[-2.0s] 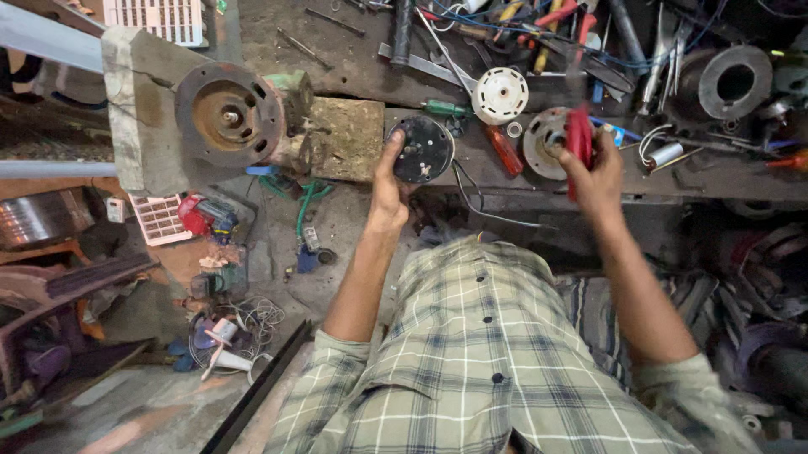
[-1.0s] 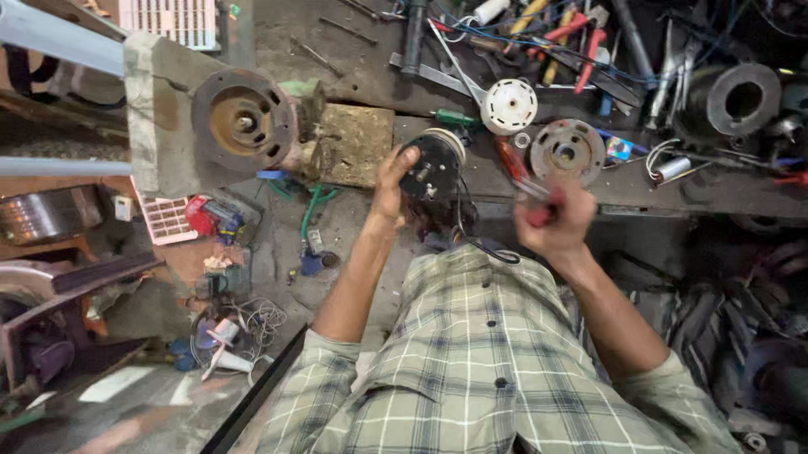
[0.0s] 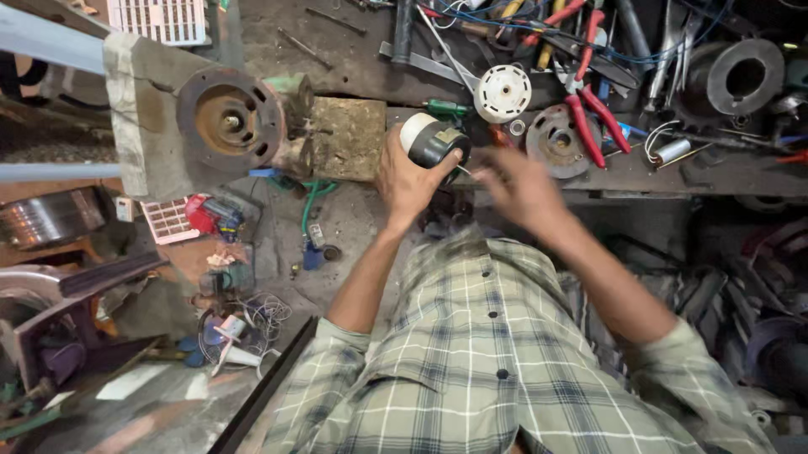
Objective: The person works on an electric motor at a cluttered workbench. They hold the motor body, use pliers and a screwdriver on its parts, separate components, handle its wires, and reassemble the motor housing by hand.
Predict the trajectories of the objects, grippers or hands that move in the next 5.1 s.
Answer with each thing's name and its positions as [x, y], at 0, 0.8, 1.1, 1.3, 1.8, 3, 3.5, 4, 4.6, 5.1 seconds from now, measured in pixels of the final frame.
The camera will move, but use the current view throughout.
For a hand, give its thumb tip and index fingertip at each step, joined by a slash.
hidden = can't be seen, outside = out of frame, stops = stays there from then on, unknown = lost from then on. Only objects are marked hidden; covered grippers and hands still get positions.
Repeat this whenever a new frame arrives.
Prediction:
black motor housing: [441, 146] [434, 150] [434, 153] [435, 152] [435, 160] [434, 165] [466, 202] hidden hidden hidden
white motor end cap with copper stator: [418, 132] [411, 137] [412, 137] [414, 134] [416, 141] [414, 145] [462, 176] [462, 191] [445, 173] [438, 169]
large red-handled pliers: [588, 116] [588, 116] [588, 116] [588, 116] [588, 116] [588, 116] [588, 116] [588, 116] [587, 92] [595, 151]
left hand: [458, 154]/[405, 126] [454, 155]/[398, 129] [455, 160]/[396, 128] [457, 160]/[398, 127] [458, 169]/[404, 132] [458, 176]/[401, 133] [460, 251]/[435, 177] [448, 182]/[458, 156] [428, 170]/[425, 142] [424, 168]/[420, 135]
right hand: [479, 174]/[488, 158] [459, 178]/[464, 173] [462, 165]/[464, 188] [461, 166]/[467, 178] [457, 181]/[456, 197] [468, 181]/[466, 203] [469, 220]/[466, 137] [479, 228]/[457, 147] [572, 109]/[594, 83] [569, 157]/[583, 136]

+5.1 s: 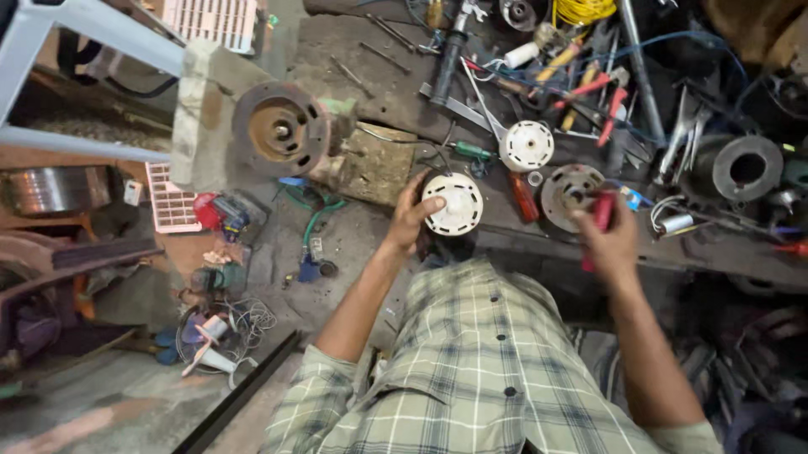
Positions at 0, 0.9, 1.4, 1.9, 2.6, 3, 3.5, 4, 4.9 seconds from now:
black motor housing: hidden hidden hidden [492, 223] [497, 238] [491, 239] [487, 244] [489, 258] [477, 271]
white motor end cap with copper stator: [452, 204] [449, 199] [456, 207] [459, 219] [460, 234] [454, 233] [448, 237] [451, 252] [437, 268]
large red-handled pliers: [602, 212] [519, 221] [589, 171] [600, 174] stops
left hand: [440, 201]/[440, 170] [435, 192]/[444, 168] [437, 196]/[459, 190] [437, 204]/[469, 201] [441, 216]/[479, 212] [435, 215]/[468, 210] [430, 218]/[469, 210] [438, 232]/[479, 228] [425, 246]/[476, 244]
right hand: [577, 214]/[592, 196] [506, 232]/[518, 219] [577, 189]/[595, 164] [505, 237]/[502, 224] [520, 248]/[518, 241] [509, 249]/[509, 240] [503, 251]/[506, 243] [501, 264]/[493, 253] [489, 283]/[472, 271]

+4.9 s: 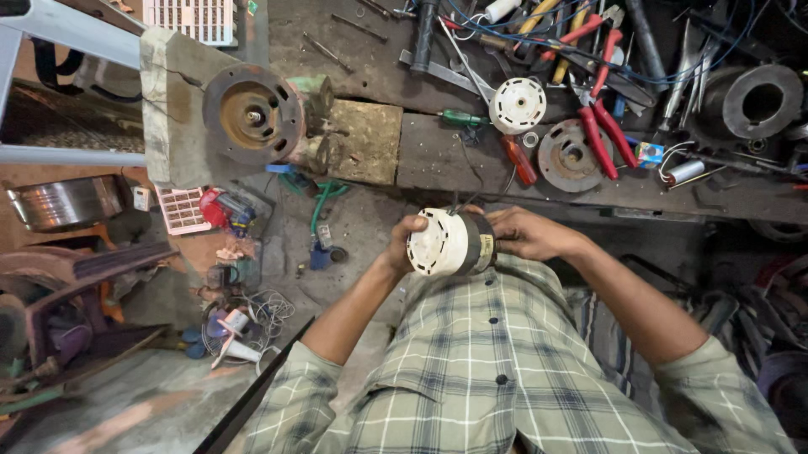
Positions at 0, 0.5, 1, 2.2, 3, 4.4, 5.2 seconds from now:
black motor housing: [478, 242] [473, 214] [461, 202] hidden [470, 199] [462, 208] [459, 216]
white motor end cap with copper stator: [437, 242] [435, 213] [428, 196] [433, 167] [434, 187] [426, 200] [424, 206]
large red-handled pliers: [600, 129] [600, 129] [596, 120] [490, 200] [605, 112] stops
left hand: [421, 221]/[476, 214] [414, 193]/[452, 186] [410, 182]/[431, 176] [414, 147]/[433, 143] [413, 166]/[449, 162] [410, 178]/[448, 173] [407, 183]/[444, 183]
right hand: [493, 252]/[474, 242] [488, 230]/[485, 223] [578, 131]/[626, 92] [486, 206]/[503, 199] [478, 212]/[469, 199] [464, 217]/[457, 199] [466, 229]/[458, 218]

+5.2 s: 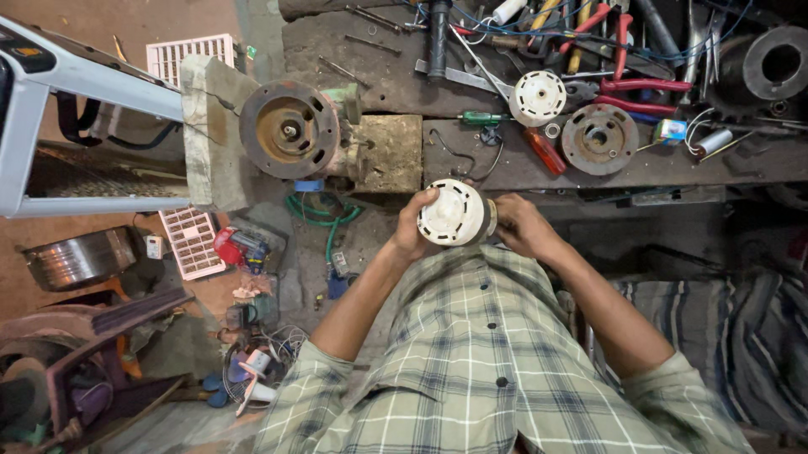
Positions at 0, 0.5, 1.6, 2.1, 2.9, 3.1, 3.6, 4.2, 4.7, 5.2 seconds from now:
black motor housing: [487, 218] [480, 215] [463, 167] [455, 172] [452, 176] [453, 176] [453, 174] [435, 142] [443, 133] [455, 146]
white motor end cap with copper stator: [451, 212] [444, 212] [443, 165] hidden hidden hidden hidden [451, 174] [463, 167] [472, 175]
large red-handled pliers: [624, 95] [624, 95] [624, 95] [624, 95] [624, 95] [624, 95] [624, 95] [624, 89] [618, 100] [791, 33]
left hand: [432, 191]/[467, 187] [424, 190]/[460, 183] [444, 162]/[437, 161] [478, 192]/[424, 146] [479, 185]/[428, 148] [481, 185]/[432, 148] [478, 188]/[433, 140] [426, 155]/[437, 129] [438, 153]/[444, 120] [445, 153]/[455, 135]
right hand: [495, 231]/[485, 221] [484, 226]/[482, 204] [453, 195]/[463, 139] [412, 138]/[452, 142] [415, 139]/[445, 138] [418, 136]/[446, 137] [417, 142]/[445, 134] [606, 113]/[611, 78] [616, 117]/[626, 93] [786, 52]/[742, 67]

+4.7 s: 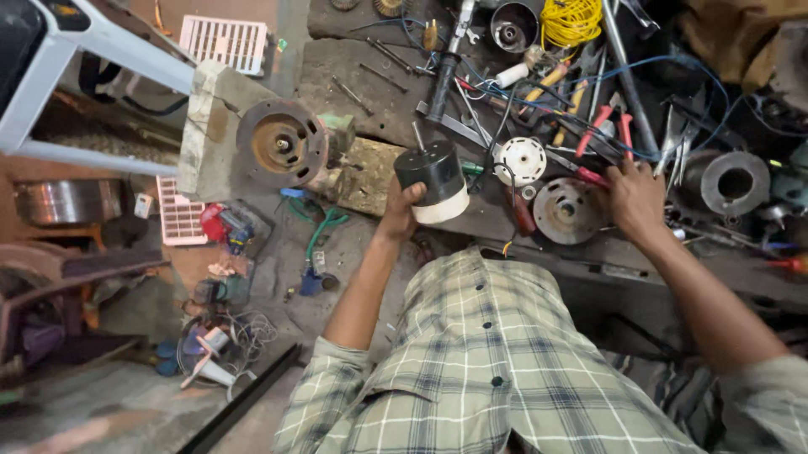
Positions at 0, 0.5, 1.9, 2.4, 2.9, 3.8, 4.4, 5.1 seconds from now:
black motor housing: [429, 172] [445, 182] [445, 181] [444, 194] [446, 192] [445, 190] [439, 187] [567, 181]
large red-handled pliers: [597, 177] [736, 164] [595, 131] [603, 128] stops
left hand: [419, 189]/[434, 159] [430, 188]/[444, 173] [455, 203]/[435, 164] [465, 217]/[430, 169] [468, 219]/[433, 170] [475, 219]/[434, 169] [456, 213]/[447, 179] [435, 206]/[433, 180]
right hand: [596, 190]/[609, 171] [736, 177]/[701, 179] [587, 158]/[609, 143] [446, 173]/[449, 160] [450, 188]/[458, 168] [441, 203]/[443, 158] [442, 224]/[436, 164] [549, 194]/[594, 144]

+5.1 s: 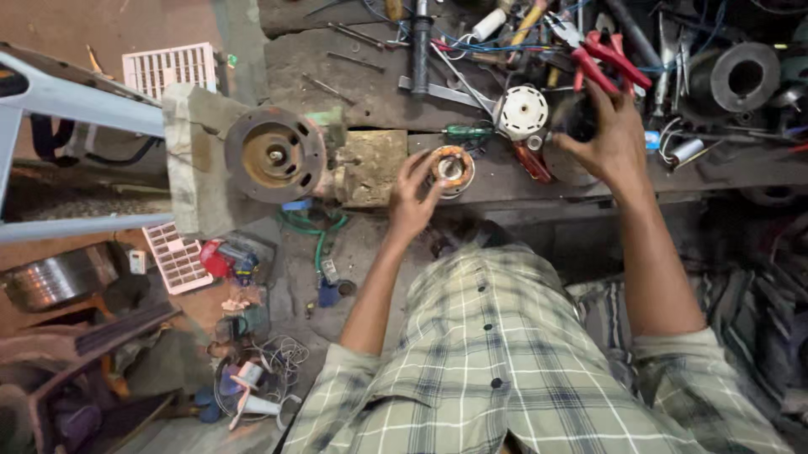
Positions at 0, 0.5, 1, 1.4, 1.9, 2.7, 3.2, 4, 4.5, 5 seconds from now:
left hand: [441, 182]/[432, 157] [412, 182]/[404, 160] [500, 177]/[499, 158] [628, 167]/[625, 147] [633, 154]/[628, 137] [611, 124]/[608, 108] [624, 116]/[619, 101] [675, 116]/[676, 103] [727, 94]/[722, 76] [715, 173]/[704, 161]
right hand: [554, 140]/[589, 76] [573, 153]/[600, 116] outside outside outside outside outside [805, 149]/outside outside [777, 187]/[780, 153]

